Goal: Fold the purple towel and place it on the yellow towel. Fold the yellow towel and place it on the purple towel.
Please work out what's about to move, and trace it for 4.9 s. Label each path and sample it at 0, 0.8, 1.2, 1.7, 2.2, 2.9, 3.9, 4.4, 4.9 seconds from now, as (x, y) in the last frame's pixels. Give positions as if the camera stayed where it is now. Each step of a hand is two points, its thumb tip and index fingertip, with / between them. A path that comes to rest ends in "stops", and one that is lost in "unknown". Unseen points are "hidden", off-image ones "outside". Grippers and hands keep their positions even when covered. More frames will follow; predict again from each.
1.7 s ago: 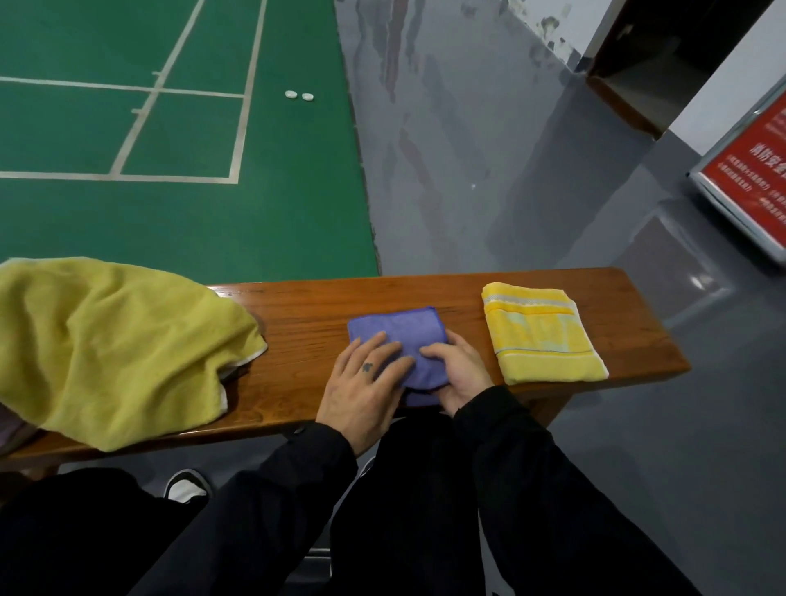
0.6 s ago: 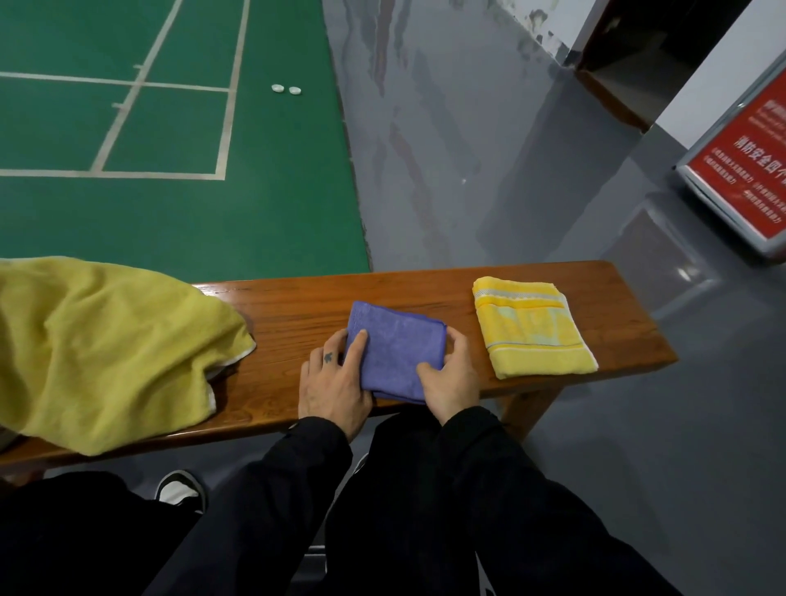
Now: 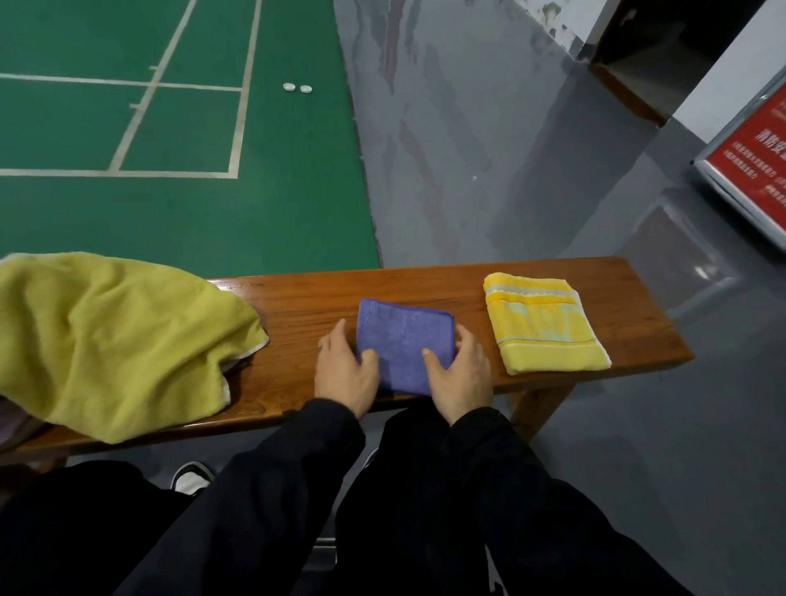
small purple towel: (405, 347) (520, 349) (559, 313) (534, 328) stops
yellow towel with white edging: (120, 342) (120, 342) (120, 342) (120, 342) (120, 342) (133, 342) (354, 375) (344, 298) (340, 272)
left hand: (371, 348)/(341, 325) (489, 342)/(491, 338) (531, 322)/(500, 283) (372, 322)/(382, 335) (44, 385)/outside (139, 326)/(150, 283) (268, 196)/(310, 243) (141, 198)/(232, 203) (205, 226)/(232, 201)
right hand: (426, 346)/(460, 324) (545, 332)/(529, 330) (589, 300)/(611, 286) (388, 312)/(383, 320) (165, 361)/(155, 364) (191, 299)/(174, 245) (415, 296)/(397, 288) (469, 146)/(413, 130) (560, 109)/(475, 117)

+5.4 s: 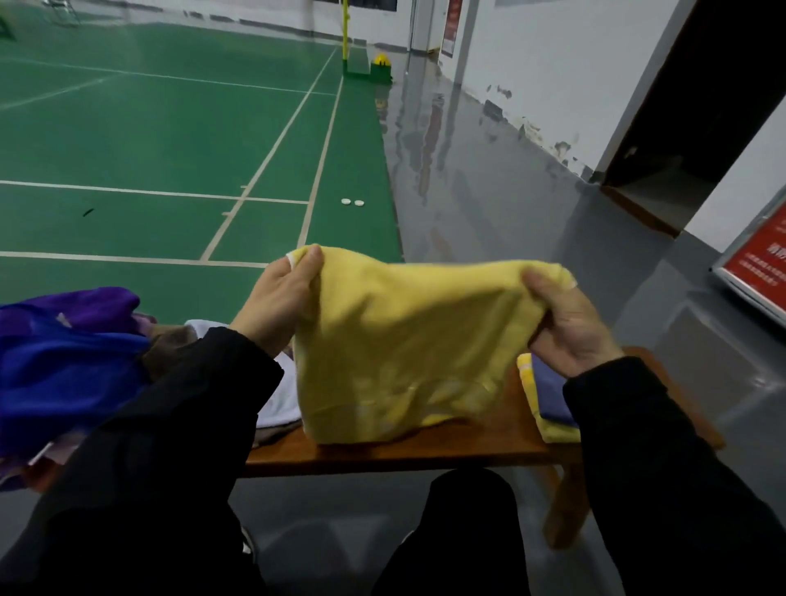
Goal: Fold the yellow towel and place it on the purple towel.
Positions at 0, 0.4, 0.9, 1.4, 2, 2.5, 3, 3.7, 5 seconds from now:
yellow towel with white edging: (415, 342) (428, 340) (435, 301) (423, 327) (424, 318) (413, 431) (411, 428) (414, 431) (416, 434)
left hand: (318, 242)/(331, 271) (322, 245)/(332, 250) (316, 222)/(316, 223) (298, 209)/(308, 235) (298, 321)/(310, 322) (310, 503)/(305, 495) (338, 401)/(327, 396) (344, 392)/(333, 389) (349, 390)/(336, 380)
right hand: (510, 272)/(495, 277) (531, 245)/(527, 247) (557, 218)/(562, 234) (533, 230)/(527, 230) (558, 353)/(548, 338) (525, 476)/(529, 461) (493, 405)/(507, 406) (507, 406)/(511, 410) (485, 368)/(483, 355)

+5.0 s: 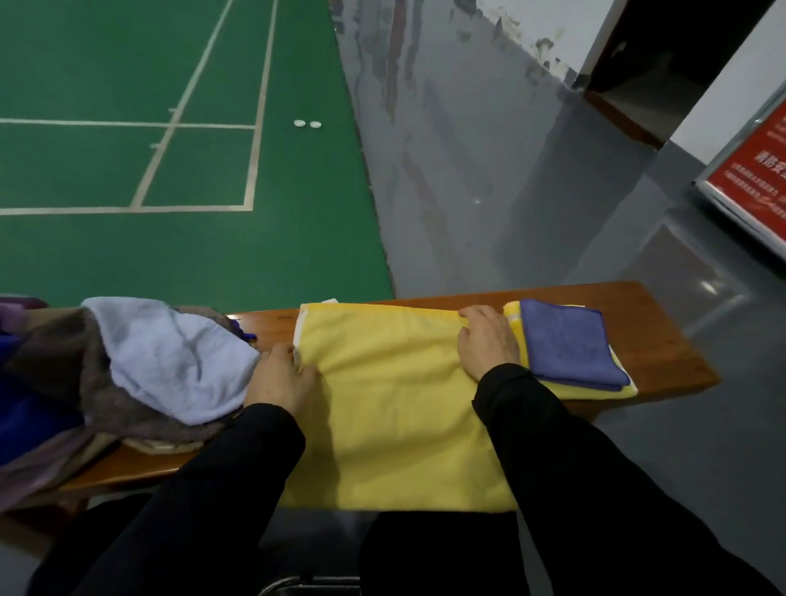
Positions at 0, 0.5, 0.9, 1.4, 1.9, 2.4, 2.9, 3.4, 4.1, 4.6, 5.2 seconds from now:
yellow towel with white edging: (393, 406) (397, 409) (392, 405) (395, 402) (394, 415) (388, 379) (378, 301) (380, 391) (376, 390) (375, 391) (380, 382)
left hand: (311, 366)/(295, 353) (312, 311)/(306, 311) (313, 322)/(289, 321) (308, 377)/(295, 385) (315, 380)/(289, 341) (250, 328)/(249, 312) (237, 233)/(233, 218) (273, 451)/(270, 437) (278, 362)/(267, 349) (277, 348)/(279, 349) (291, 333)/(280, 313)
right hand: (469, 325)/(466, 309) (470, 316)/(471, 318) (464, 303)/(470, 285) (479, 399)/(503, 377) (464, 375)/(466, 388) (534, 316)/(524, 323) (517, 229)/(508, 244) (490, 425)/(494, 437) (465, 357)/(469, 333) (464, 348)/(462, 343) (468, 329)/(468, 314)

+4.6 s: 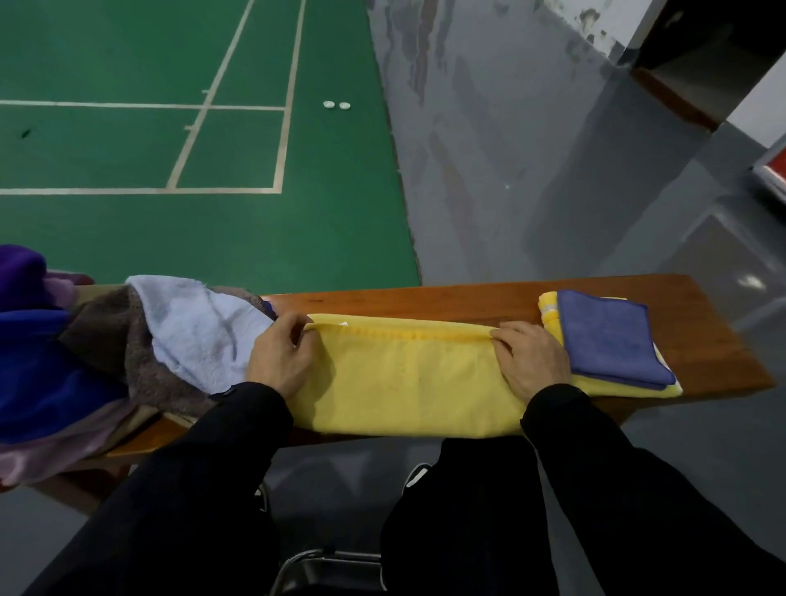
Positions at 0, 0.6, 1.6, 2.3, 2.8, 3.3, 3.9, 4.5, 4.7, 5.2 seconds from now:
yellow towel with white edging: (405, 377) (409, 370) (411, 371) (400, 368) (454, 367) (453, 374) (598, 335) (610, 334) (603, 328) (623, 330)
left hand: (310, 331)/(311, 332) (323, 317)/(312, 296) (349, 359)/(316, 329) (325, 331)/(301, 315) (503, 348)/(494, 300) (451, 375)/(392, 345) (610, 332)/(600, 309) (614, 337)/(601, 304) (609, 337)/(596, 323) (441, 321)/(441, 323)
right hand: (497, 338)/(495, 333) (502, 319)/(502, 304) (467, 375)/(474, 337) (492, 370)/(495, 334) (578, 414)/(595, 372) (501, 387)/(521, 363) (635, 351)/(618, 336) (660, 326)/(666, 306) (628, 337)/(620, 330) (443, 325)/(437, 326)

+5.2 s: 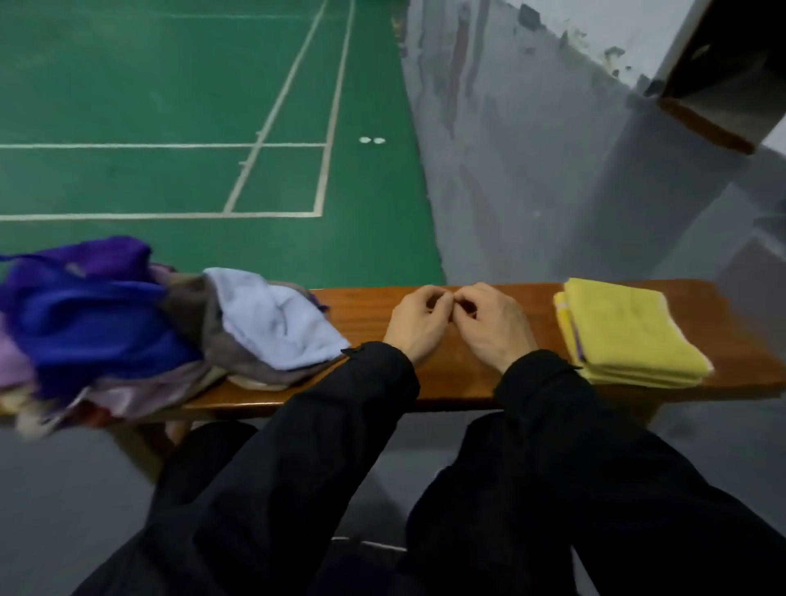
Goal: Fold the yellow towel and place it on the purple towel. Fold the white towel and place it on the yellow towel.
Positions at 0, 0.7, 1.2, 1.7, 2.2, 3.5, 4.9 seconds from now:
small bluish-white towel: (273, 320) (258, 302) (407, 297) (413, 316) (420, 267) (432, 359) (431, 356)
left hand: (450, 297)/(452, 303) (217, 364)/(215, 349) (356, 280)/(346, 230) (358, 282)/(342, 266) (337, 184)/(331, 208) (370, 374)/(367, 382) (368, 321)/(358, 332)
right hand: (452, 302)/(447, 305) (275, 321)/(282, 333) (377, 197)/(371, 216) (451, 276)/(429, 262) (501, 183)/(485, 185) (479, 388)/(483, 388) (489, 311)/(484, 317)

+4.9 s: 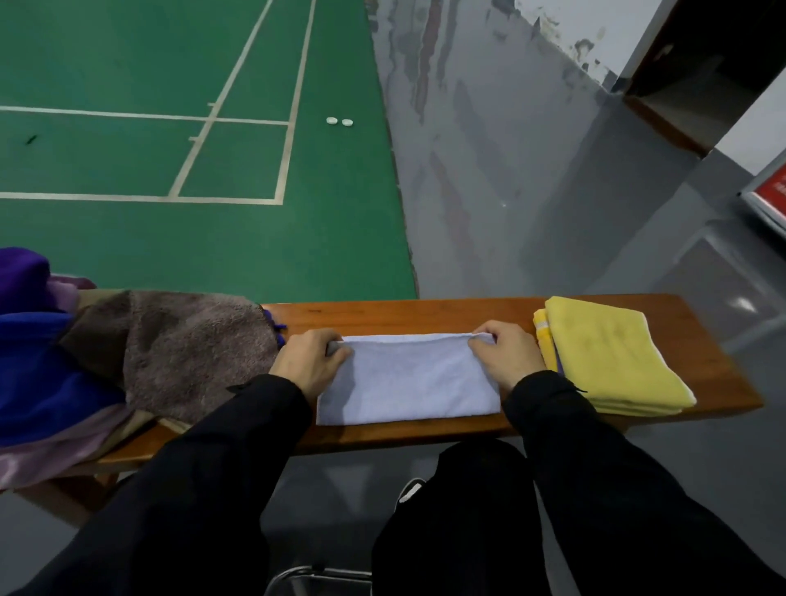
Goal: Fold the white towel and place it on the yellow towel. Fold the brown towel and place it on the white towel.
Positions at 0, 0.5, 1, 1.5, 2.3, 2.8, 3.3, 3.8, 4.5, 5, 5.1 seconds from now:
small bluish-white towel: (409, 379) (401, 379) (401, 376) (399, 374) (381, 367) (418, 365) (401, 365) (496, 335) (615, 342) stops
left hand: (341, 346)/(329, 360) (337, 333)/(335, 336) (374, 377)/(375, 355) (383, 391)/(367, 349) (317, 348)/(310, 332) (429, 335)/(419, 304) (404, 367)/(364, 340) (547, 345)/(515, 282) (564, 332)/(564, 334) (273, 379)/(270, 374) (245, 407)/(233, 383)
right hand: (475, 335)/(470, 341) (466, 326)/(466, 335) (429, 344)/(430, 315) (409, 380)/(413, 340) (468, 371)/(488, 334) (470, 370)/(491, 334) (457, 366)/(471, 338) (523, 349)/(497, 338) (592, 331)/(584, 330) (305, 368)/(300, 374) (276, 386)/(270, 393)

